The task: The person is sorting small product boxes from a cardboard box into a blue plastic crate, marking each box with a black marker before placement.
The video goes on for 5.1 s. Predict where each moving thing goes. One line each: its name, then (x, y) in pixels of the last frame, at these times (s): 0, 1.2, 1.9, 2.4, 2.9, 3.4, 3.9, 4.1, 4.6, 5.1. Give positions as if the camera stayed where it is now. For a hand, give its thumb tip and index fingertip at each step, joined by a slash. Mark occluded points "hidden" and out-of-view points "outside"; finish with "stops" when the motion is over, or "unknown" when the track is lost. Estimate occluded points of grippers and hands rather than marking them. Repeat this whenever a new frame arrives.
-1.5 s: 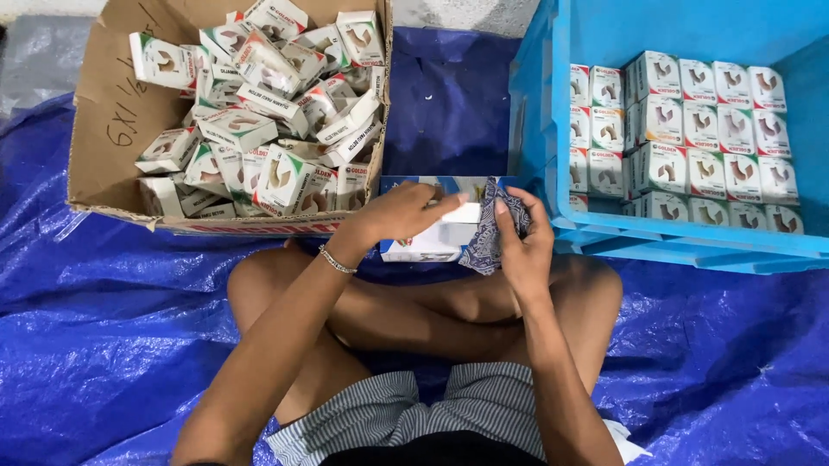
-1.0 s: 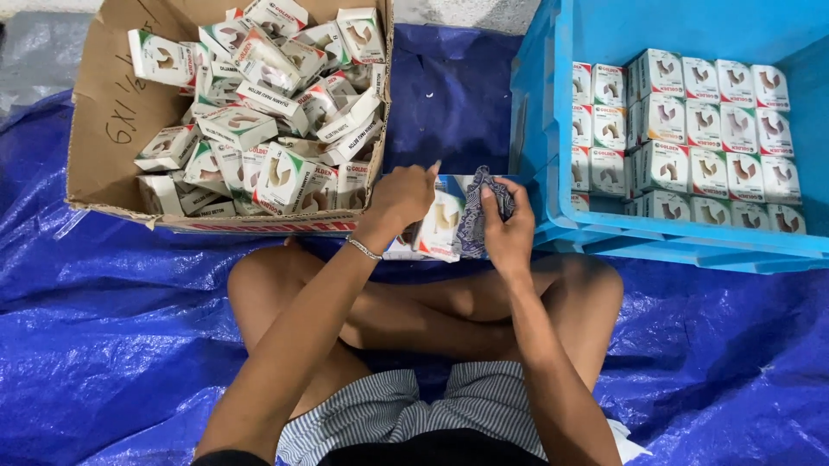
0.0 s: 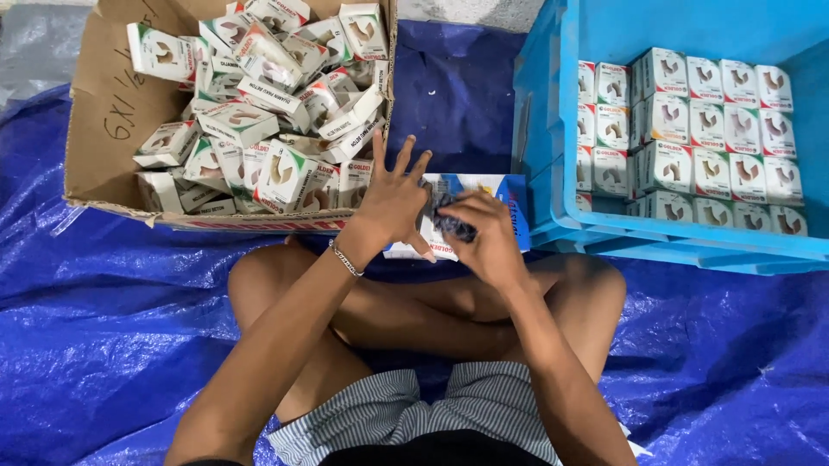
dark blue patterned cloth: (455, 223) (461, 220) (466, 221) (458, 253) (449, 218) (476, 222) (462, 248) (478, 224) (463, 256) (453, 214)
left hand: (430, 255)/(420, 205) (430, 259)/(429, 192) stops
right hand: (442, 230)/(435, 213) (456, 221)/(452, 201) (463, 219)/(457, 202) (454, 261)/(449, 242) (442, 224)/(439, 202) (463, 214)/(478, 186) (451, 252)/(462, 215) (465, 223)/(482, 192) (449, 254)/(460, 221) (441, 214)/(451, 180)

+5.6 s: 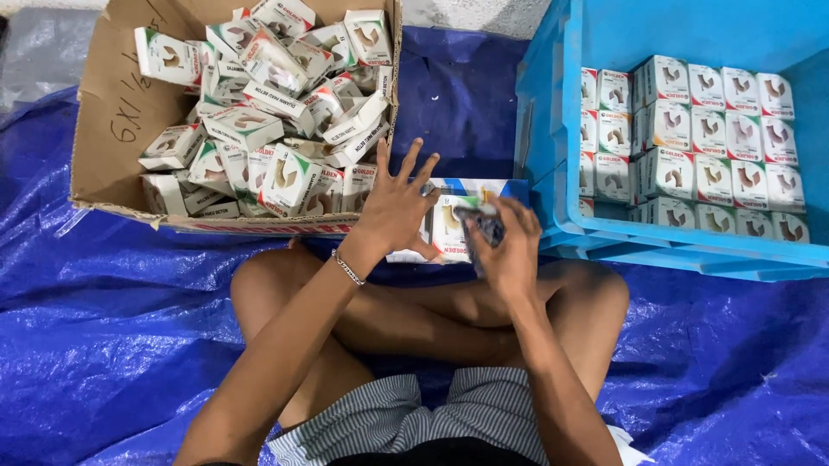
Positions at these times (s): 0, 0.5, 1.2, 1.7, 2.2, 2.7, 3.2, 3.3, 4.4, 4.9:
dark blue patterned cloth: (483, 232) (460, 260) (455, 246) (466, 212) (484, 242) (458, 251) (466, 212) (459, 215) (460, 253) (459, 219)
right hand: (468, 224)/(489, 196) (442, 254)/(459, 215) (435, 248)/(453, 214) (453, 208)/(471, 174) (468, 238)/(487, 211) (442, 255)/(455, 219) (453, 210)/(471, 177) (448, 217)/(465, 180) (451, 265)/(444, 239) (453, 236)/(446, 207)

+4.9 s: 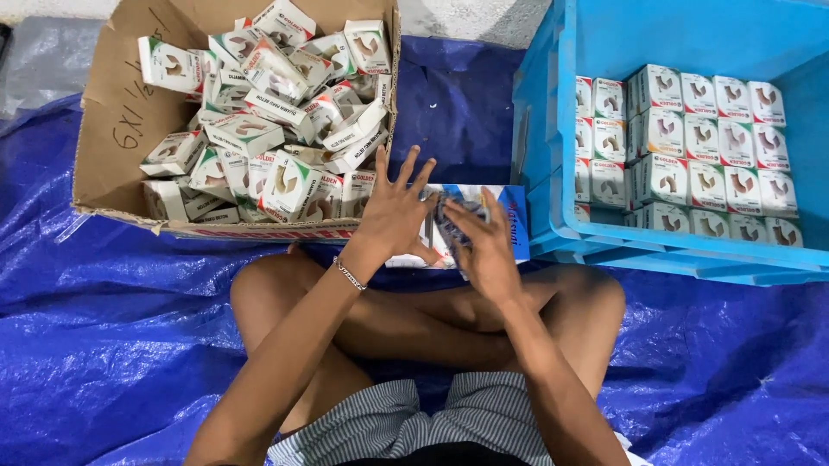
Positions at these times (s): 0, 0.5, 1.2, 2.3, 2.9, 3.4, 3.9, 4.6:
dark blue patterned cloth: (457, 224) (471, 243) (467, 252) (465, 218) (475, 246) (457, 235) (472, 225) (476, 246)
right hand: (452, 240)/(444, 212) (486, 264)/(466, 231) (484, 277)/(462, 243) (482, 245)/(453, 209) (496, 272)/(466, 235) (470, 260)/(441, 228) (489, 257)/(463, 217) (496, 277)/(468, 234)

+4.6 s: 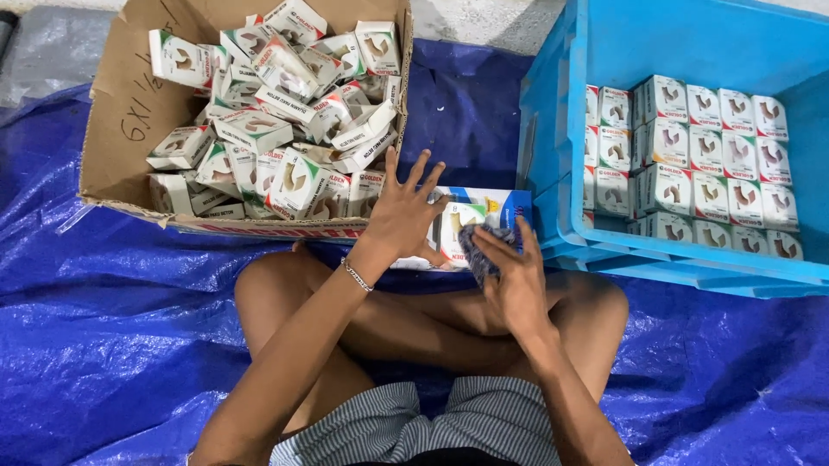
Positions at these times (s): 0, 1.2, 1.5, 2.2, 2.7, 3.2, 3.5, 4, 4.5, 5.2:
small white product box with red and green corners: (459, 234) (459, 237) (460, 229) (458, 232) (466, 227) (468, 226) (477, 206) (497, 188) (617, 152) (673, 191)
dark blue patterned cloth: (482, 250) (480, 223) (457, 244) (467, 231) (473, 252) (488, 218) (478, 209) (482, 214) stops
left hand: (448, 268)/(444, 204) (447, 269)/(446, 204) (445, 267)/(445, 203) (447, 263)/(446, 202) (450, 261)/(448, 198) (450, 264)/(466, 213) (486, 217)/(472, 200) (487, 145)/(479, 196) (599, 199)/(601, 111) (655, 225)/(633, 194)
right hand: (501, 281)/(475, 237) (496, 249)/(470, 216) (470, 269)/(442, 237) (479, 254)/(456, 215) (491, 268)/(467, 233) (498, 218)/(504, 199) (489, 231)/(492, 188) (497, 231)/(517, 140) (610, 207)/(625, 110) (684, 222)/(664, 171)

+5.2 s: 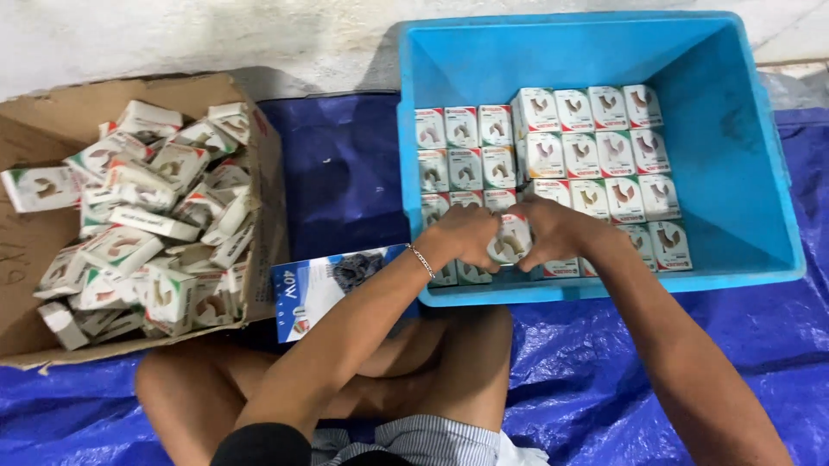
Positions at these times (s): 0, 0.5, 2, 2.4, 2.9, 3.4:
small white product box with red and green corners: (509, 241) (507, 255) (512, 261) (506, 267) stops
left hand: (498, 275)/(488, 239) (481, 258)/(468, 254) (491, 251)/(484, 263) (478, 246)/(470, 252) (474, 269)/(456, 271) (352, 287)/(346, 268)
right hand: (518, 273)/(503, 218) (527, 265)/(515, 240) (502, 261)/(501, 260) (496, 254)/(498, 256) (463, 263)/(464, 263) (310, 277)/(336, 271)

